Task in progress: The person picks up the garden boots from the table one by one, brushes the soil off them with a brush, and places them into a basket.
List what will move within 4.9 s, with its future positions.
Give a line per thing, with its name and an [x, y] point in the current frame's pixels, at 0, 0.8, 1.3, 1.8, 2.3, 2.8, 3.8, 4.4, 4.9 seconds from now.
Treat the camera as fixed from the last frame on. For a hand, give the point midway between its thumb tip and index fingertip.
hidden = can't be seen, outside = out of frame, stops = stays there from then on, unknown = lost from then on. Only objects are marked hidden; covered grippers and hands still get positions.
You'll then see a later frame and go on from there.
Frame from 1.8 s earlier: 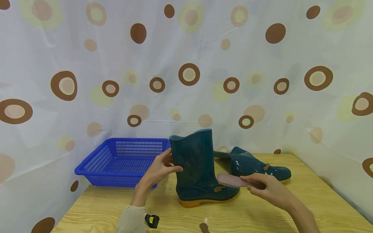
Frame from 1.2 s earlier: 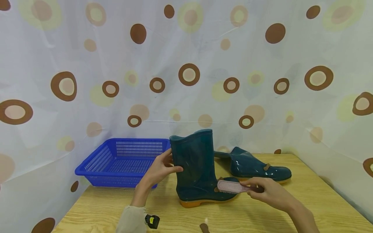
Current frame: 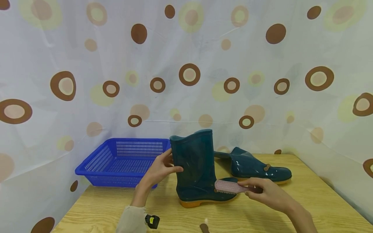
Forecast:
pink handled brush: [237, 188] [236, 193] [235, 190] [235, 194] [237, 186] [236, 190] [234, 191] [232, 198] [234, 189]
right hand: [243, 185] [243, 189] [242, 187] [241, 191] [244, 183] [242, 186] [241, 187] [239, 193] [241, 186]

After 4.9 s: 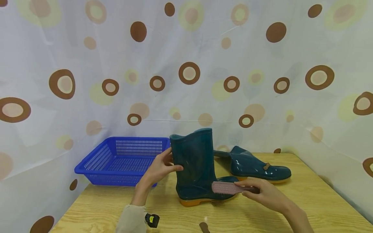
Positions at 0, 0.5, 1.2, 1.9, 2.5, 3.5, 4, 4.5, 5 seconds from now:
dark green rubber boot: [198, 172] [197, 172] [197, 174] [195, 175] [180, 169] [194, 169] [198, 170] stops
pink handled brush: [234, 188] [231, 195] [230, 178] stops
left hand: [187, 154] [186, 154] [183, 146] [183, 147] [173, 137] [201, 147] [204, 147] [198, 146] [199, 157]
right hand: [240, 185] [237, 191] [238, 176] stops

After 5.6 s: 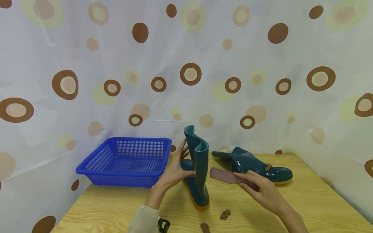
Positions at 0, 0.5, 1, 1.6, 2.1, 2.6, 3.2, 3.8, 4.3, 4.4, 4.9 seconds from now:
pink handled brush: [232, 178] [232, 187] [232, 188] [240, 173] [251, 161] [246, 164] [239, 162] [225, 162] [221, 168] [221, 169] [222, 157]
left hand: [196, 154] [197, 150] [195, 147] [195, 146] [197, 149] [200, 158] [198, 155] [198, 152] stops
right hand: [239, 177] [240, 183] [239, 184] [249, 173] [258, 164] [254, 165] [248, 166] [235, 163] [230, 168] [230, 169] [232, 158]

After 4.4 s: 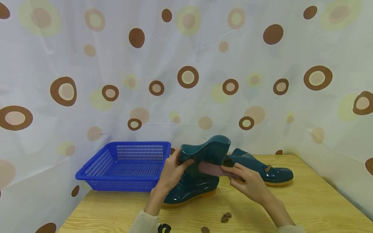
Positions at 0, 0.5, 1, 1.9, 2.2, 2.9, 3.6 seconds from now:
dark green rubber boot: [197, 177] [199, 174] [198, 175] [200, 173] [200, 172] [203, 159] [181, 145]
pink handled brush: [220, 171] [221, 159] [218, 168] [223, 161] [224, 160] [230, 154] [230, 155]
left hand: [196, 155] [196, 154] [197, 155] [193, 172] [192, 171] [195, 160] [173, 148]
right hand: [229, 171] [231, 160] [226, 168] [232, 162] [233, 162] [239, 157] [239, 157]

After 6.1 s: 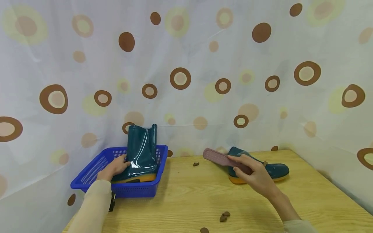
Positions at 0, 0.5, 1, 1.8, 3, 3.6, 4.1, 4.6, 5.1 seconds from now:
dark green rubber boot: [235, 170] [235, 170] [235, 170] [235, 170] [243, 163] [241, 159] [235, 159] [224, 162] [214, 166]
pink handled brush: [226, 161] [229, 159] [237, 157] [246, 155] [246, 156] [247, 157] [245, 157] [243, 157] [240, 157]
left hand: [135, 156] [144, 152] [169, 144] [208, 151] [224, 147] [221, 141] [215, 140] [204, 144] [195, 151]
right hand: [234, 161] [237, 160] [246, 159] [254, 159] [255, 160] [256, 160] [254, 160] [252, 160] [249, 160]

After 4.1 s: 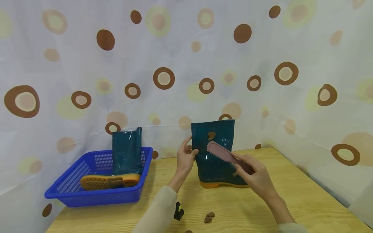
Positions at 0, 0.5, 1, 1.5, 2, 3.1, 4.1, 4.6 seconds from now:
dark green rubber boot: [216, 161] [204, 164] [194, 169] [187, 173] [180, 177] stops
pink handled brush: [228, 157] [227, 157] [223, 157] [214, 155] [204, 152] [199, 158] [202, 155] [198, 159]
left hand: [199, 141] [188, 145] [179, 152] [174, 157] [167, 159] stops
right hand: [237, 160] [235, 159] [232, 160] [223, 157] [213, 154] [208, 159] [211, 157] [208, 160]

